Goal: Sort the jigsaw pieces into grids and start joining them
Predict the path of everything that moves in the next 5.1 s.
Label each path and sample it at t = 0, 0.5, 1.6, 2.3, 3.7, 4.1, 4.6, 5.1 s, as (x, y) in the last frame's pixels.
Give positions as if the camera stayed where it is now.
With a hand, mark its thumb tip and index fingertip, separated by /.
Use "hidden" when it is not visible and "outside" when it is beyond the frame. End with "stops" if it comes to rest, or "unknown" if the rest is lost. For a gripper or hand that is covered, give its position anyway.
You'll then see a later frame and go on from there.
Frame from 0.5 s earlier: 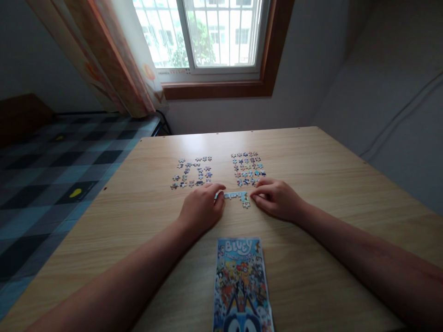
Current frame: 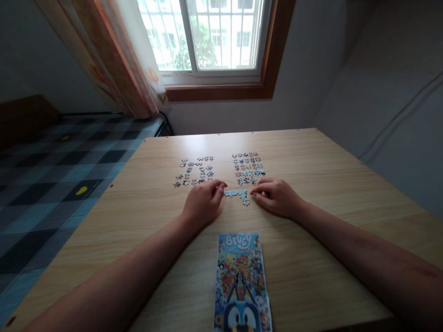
small jigsaw piece: (206, 159) (206, 159) (206, 159) (206, 159) (202, 158) (188, 124) (240, 179) (237, 196)
left hand: (222, 187)/(227, 189) (228, 191)/(223, 206) (178, 130)/(181, 136) (179, 148)/(183, 150) (205, 162)/(205, 160) (191, 126)/(189, 127) (236, 192)/(246, 187) (234, 215)/(239, 217)

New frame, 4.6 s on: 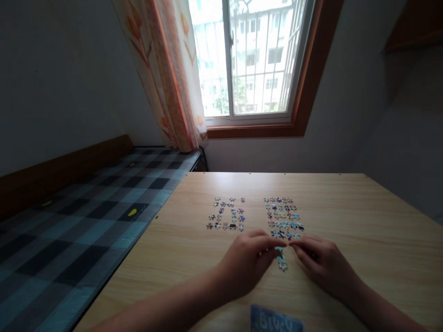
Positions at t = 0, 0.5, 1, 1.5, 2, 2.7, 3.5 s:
small jigsaw piece: (286, 243) (280, 261) (276, 275) (283, 280) (283, 273) (288, 274) (287, 269)
left hand: (278, 253)/(289, 249) (272, 277)/(278, 282) (271, 273)/(278, 274) (281, 278)/(280, 276) (276, 268)/(277, 271) (273, 271)/(275, 273) (271, 274)/(287, 262)
right hand: (295, 248)/(289, 249) (298, 252)/(291, 252) (301, 255)/(291, 254) (291, 286)/(282, 277) (290, 280)/(285, 271) (296, 278)/(291, 273) (294, 273)/(286, 267)

